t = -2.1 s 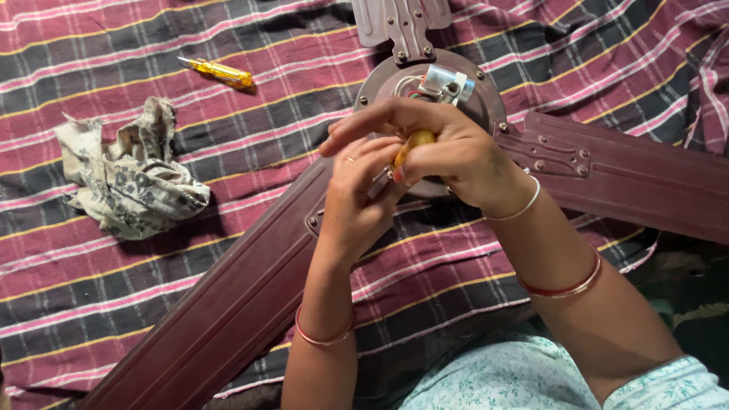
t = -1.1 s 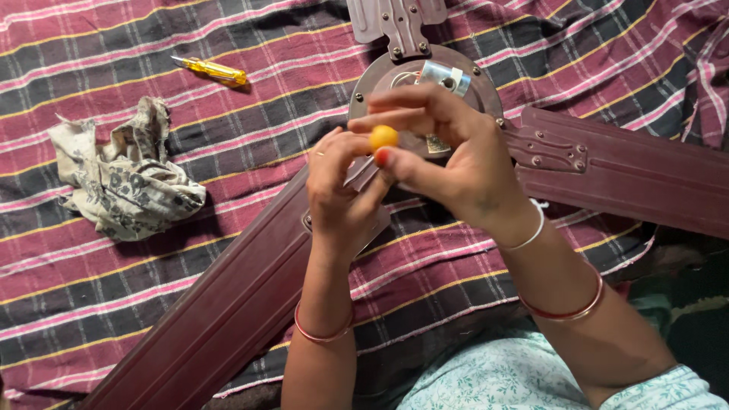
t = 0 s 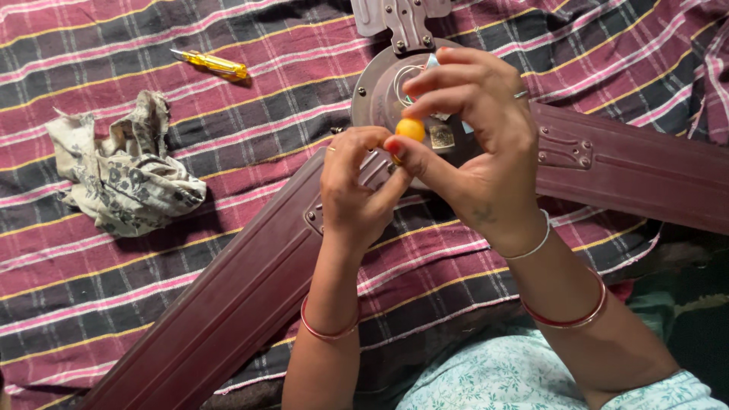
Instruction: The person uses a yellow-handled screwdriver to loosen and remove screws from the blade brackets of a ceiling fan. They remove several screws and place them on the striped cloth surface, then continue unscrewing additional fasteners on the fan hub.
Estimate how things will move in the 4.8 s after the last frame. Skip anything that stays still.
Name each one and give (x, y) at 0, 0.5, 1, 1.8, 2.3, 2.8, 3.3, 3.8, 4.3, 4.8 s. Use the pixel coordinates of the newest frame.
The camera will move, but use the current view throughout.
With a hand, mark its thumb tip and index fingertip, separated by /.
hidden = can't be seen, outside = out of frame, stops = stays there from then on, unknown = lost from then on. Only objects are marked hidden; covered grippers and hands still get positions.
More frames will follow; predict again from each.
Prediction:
yellow-handled screwdriver: (407, 134) (397, 146) (433, 133) (414, 145) (409, 154) (428, 136) (487, 121) (490, 124) (481, 128) (483, 133)
small metal screw: hidden hidden hidden hidden hidden (390, 166) (393, 171) (378, 161) (325, 127) (336, 128)
left hand: (409, 161)/(390, 143) (398, 167)/(385, 140) (404, 159)/(404, 136) (413, 168)/(395, 144) (408, 170)/(393, 149) (392, 181)/(391, 153) (395, 168)/(393, 163) (382, 153)/(375, 153) (329, 126)/(317, 119) (318, 139)/(306, 161)
right hand: (387, 145)/(414, 113) (402, 146)/(386, 111) (440, 127)/(442, 74) (412, 154)/(425, 109) (394, 174)/(405, 125) (451, 127)/(448, 98) (549, 95)/(561, 69) (548, 98)/(560, 73) (523, 102)/(534, 80) (524, 114)/(531, 92)

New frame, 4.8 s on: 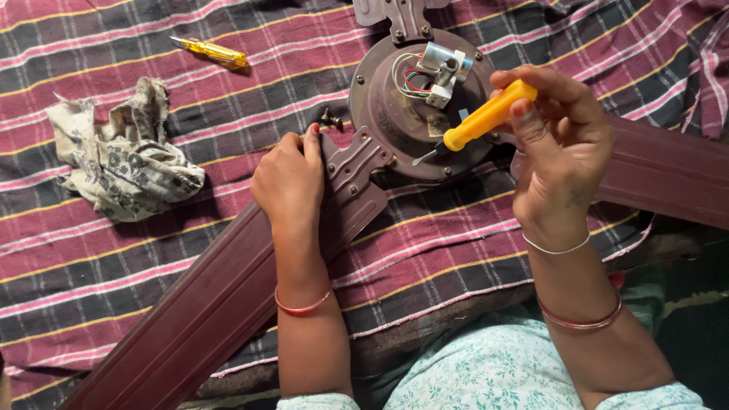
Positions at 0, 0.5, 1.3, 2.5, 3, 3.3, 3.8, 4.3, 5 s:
yellow-handled screwdriver: (476, 123) (551, 106) (665, 116) (632, 126) (590, 146) (570, 149) (571, 146) (563, 151) (544, 144)
maroon fan blade: (208, 293) (192, 303) (186, 267) stops
maroon ceiling fan with motor hub: (424, 106) (424, 106) (457, 90) (435, 145) (427, 162) stops
small metal screw: (508, 145) (508, 145) (508, 145) (508, 145) (508, 145) (508, 145) (508, 145) (508, 145) (511, 174)
left hand: (313, 128)/(301, 150) (306, 128)/(302, 149) (507, 56)/(489, 9) (454, 133)/(453, 104) (445, 143)/(446, 113) stops
right hand: (517, 104)/(525, 81) (621, 86)/(640, 62) outside outside (653, 130)/(664, 115) (624, 132)/(626, 110) (625, 127)/(622, 103) (612, 138)/(613, 111) (563, 136)/(559, 108)

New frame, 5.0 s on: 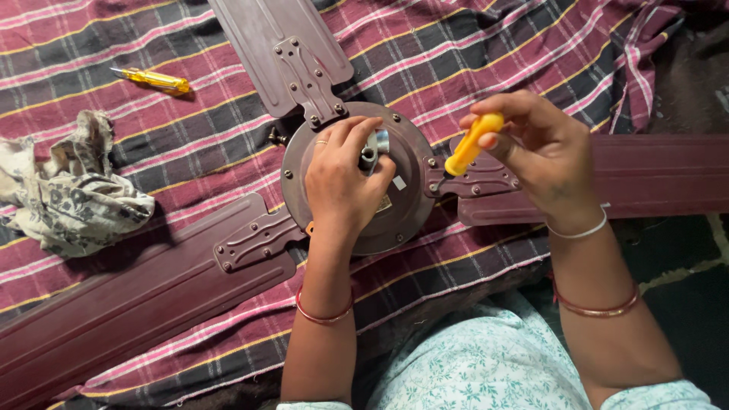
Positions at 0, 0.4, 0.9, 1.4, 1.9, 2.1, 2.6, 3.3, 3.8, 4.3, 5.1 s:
yellow-handled screwdriver: (468, 150) (476, 145) (479, 152) (460, 160) (460, 158) (465, 152) (475, 158) (470, 154) (458, 168) (478, 152) (468, 155)
left hand: (381, 155)/(378, 123) (383, 155)/(380, 122) (404, 153)/(394, 126) (452, 183)/(442, 165) (449, 186)/(453, 151) (449, 182)/(454, 148) (451, 189)/(457, 156) (427, 207)/(456, 155) (444, 194)/(448, 169) (466, 176)/(456, 161) (445, 186)/(454, 159)
right hand: (484, 142)/(479, 112) (485, 140)/(516, 111) (474, 141)/(516, 126) (432, 167)/(481, 146) (462, 163)/(452, 124) (465, 151)/(462, 118) (465, 162)/(491, 137) (475, 151)/(472, 119) (473, 173)/(452, 146) (486, 161)/(475, 112) (464, 154)/(461, 114)

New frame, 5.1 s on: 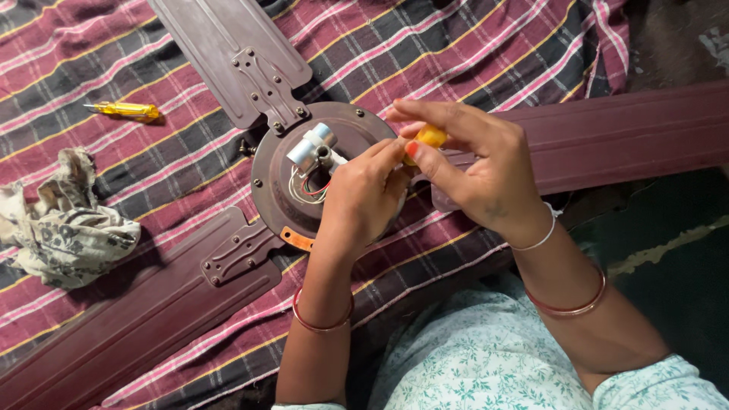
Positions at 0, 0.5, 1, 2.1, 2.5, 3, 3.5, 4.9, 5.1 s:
yellow-handled screwdriver: (424, 141) (423, 142) (421, 140) (426, 146) (433, 151) (438, 145) (431, 119) (419, 145) (428, 141)
left hand: (411, 174)/(414, 145) (405, 178)/(416, 141) (405, 176)/(415, 153) (422, 173)/(408, 148) (421, 182)/(413, 167) (431, 180)/(428, 149) (435, 152)/(410, 135) (417, 173)/(412, 133) (434, 163)/(418, 133)
right hand: (413, 145)/(402, 101) (406, 148)/(402, 103) (404, 142)/(399, 98) (424, 129)/(406, 125) (436, 170)/(419, 173) (408, 130)/(388, 122) (414, 112)/(417, 76) (413, 147)/(407, 103) (428, 137)/(420, 104)

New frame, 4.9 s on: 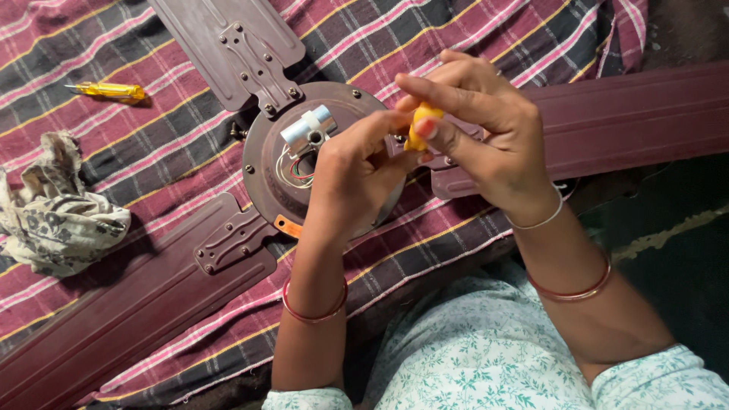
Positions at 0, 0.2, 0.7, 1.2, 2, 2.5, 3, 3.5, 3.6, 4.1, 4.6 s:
yellow-handled screwdriver: (421, 128) (432, 123) (446, 125) (433, 127) (433, 122) (424, 129) (434, 129) (425, 130) (428, 132) (438, 124) (435, 132)
left hand: (419, 157)/(414, 115) (438, 147)/(420, 115) (430, 167)/(441, 113) (432, 156)/(420, 118) (438, 150)/(422, 115) (434, 156)/(410, 123) (451, 146)/(425, 120) (431, 153)/(419, 128) (436, 152)/(416, 131) (421, 161)/(431, 113) (436, 157)/(413, 140)
right hand: (415, 129)/(409, 81) (431, 118)/(424, 82) (435, 122)/(438, 79) (438, 127)/(421, 84) (433, 119)/(449, 87) (441, 124)/(424, 96) (435, 129)/(443, 97) (434, 146)/(420, 109) (413, 156)/(412, 107) (438, 124)/(433, 86) (420, 135)/(427, 92)

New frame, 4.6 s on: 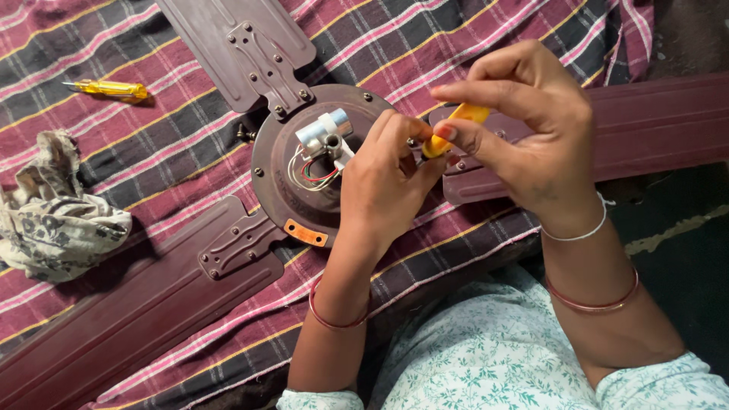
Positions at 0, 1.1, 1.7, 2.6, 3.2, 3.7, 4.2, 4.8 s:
yellow-handled screwdriver: (449, 133) (444, 134) (444, 134) (422, 148) (439, 132) (438, 141) (445, 140) (445, 140)
maroon fan blade: (116, 326) (116, 326) (107, 332) (101, 323) stops
left hand: (447, 158)/(425, 140) (332, 179)/(332, 172) (216, 204)/(196, 215) (329, 176)/(322, 171) (441, 153)/(423, 125) (431, 167)/(432, 121) (442, 168)/(430, 134) (435, 167)/(432, 129)
right hand: (435, 136)/(443, 92) (439, 129)/(454, 93) (445, 120)/(459, 83) (427, 146)/(414, 122) (424, 154)/(429, 101) (442, 154)/(431, 113) (433, 158)/(460, 109) (446, 166)/(445, 107)

